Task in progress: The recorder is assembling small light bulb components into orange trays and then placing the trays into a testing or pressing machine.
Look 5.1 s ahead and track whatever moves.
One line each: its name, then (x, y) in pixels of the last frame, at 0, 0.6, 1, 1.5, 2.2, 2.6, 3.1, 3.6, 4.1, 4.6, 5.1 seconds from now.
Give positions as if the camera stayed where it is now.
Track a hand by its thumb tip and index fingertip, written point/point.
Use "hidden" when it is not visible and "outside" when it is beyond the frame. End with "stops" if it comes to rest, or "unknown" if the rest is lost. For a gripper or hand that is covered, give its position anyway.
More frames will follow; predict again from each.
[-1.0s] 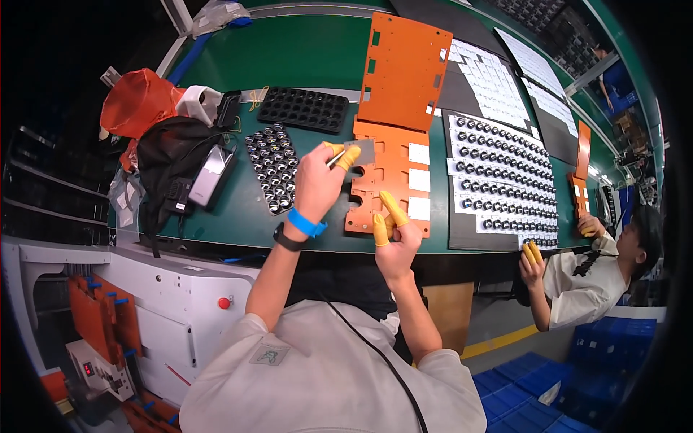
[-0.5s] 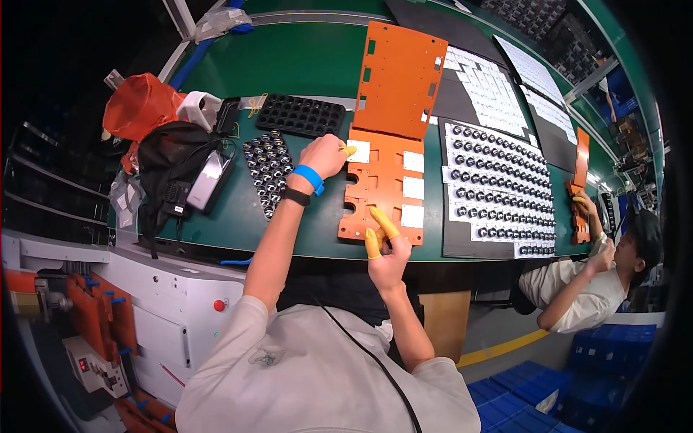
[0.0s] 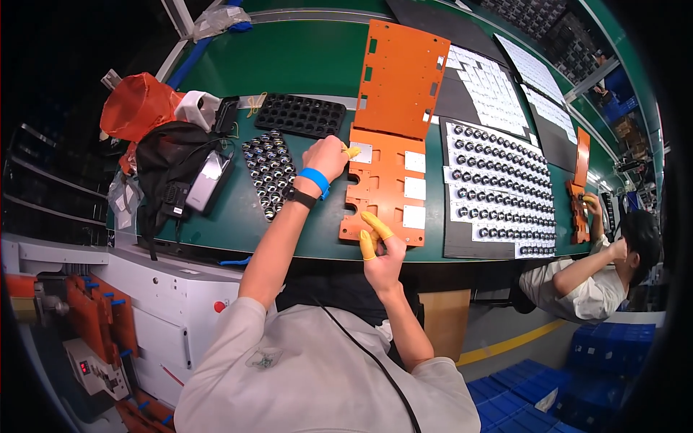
small square white circuit board: hidden hidden hidden hidden (264, 238) (271, 239) (282, 239) (282, 246) (295, 245) (335, 231) (353, 202)
small square white circuit board: hidden hidden hidden hidden (258, 244) (260, 245) (268, 251) (271, 265) (287, 260) (301, 237) (326, 201)
small round black lens component: hidden hidden hidden hidden hidden hidden (288, 235) (290, 242) (296, 235) (336, 227) hidden
left hand: (353, 153)/(343, 154) (349, 152)/(344, 152) (353, 152)/(342, 153) (313, 172)/(324, 172) (255, 230)/(274, 209) (261, 236)/(284, 209) (260, 243)/(291, 223) (273, 251)/(295, 243) (276, 239)/(308, 243) (334, 244)/(331, 216) (347, 200)/(340, 192)
right hand: (359, 233)/(365, 212) (331, 242)/(334, 221) (338, 238)/(340, 220) (344, 227)/(346, 212) (300, 179)/(302, 172) (298, 178)/(302, 166) (297, 242)/(291, 223) (295, 251)/(292, 231) (301, 260)/(298, 229) (347, 237)/(341, 220) (375, 227)/(382, 201)

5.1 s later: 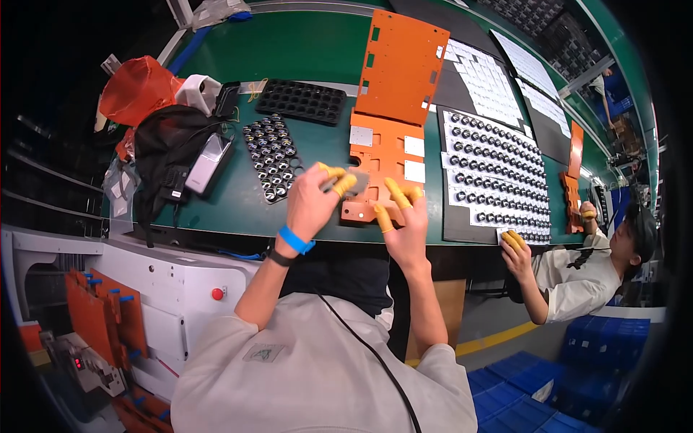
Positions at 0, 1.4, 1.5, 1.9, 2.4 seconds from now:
small square white circuit board: (355, 183) (355, 166) stops
small square white circuit board: (328, 183) (207, 252) (197, 266) hidden hidden
left hand: (349, 182)/(341, 174) (217, 249)/(219, 238) (190, 258)/(190, 238) (188, 279)/(185, 252) (185, 277)/(191, 255)
right hand: (376, 209)/(384, 182) (253, 230)/(240, 205) (226, 269)/(200, 239) (207, 289)/(175, 283) (198, 283)/(180, 280)

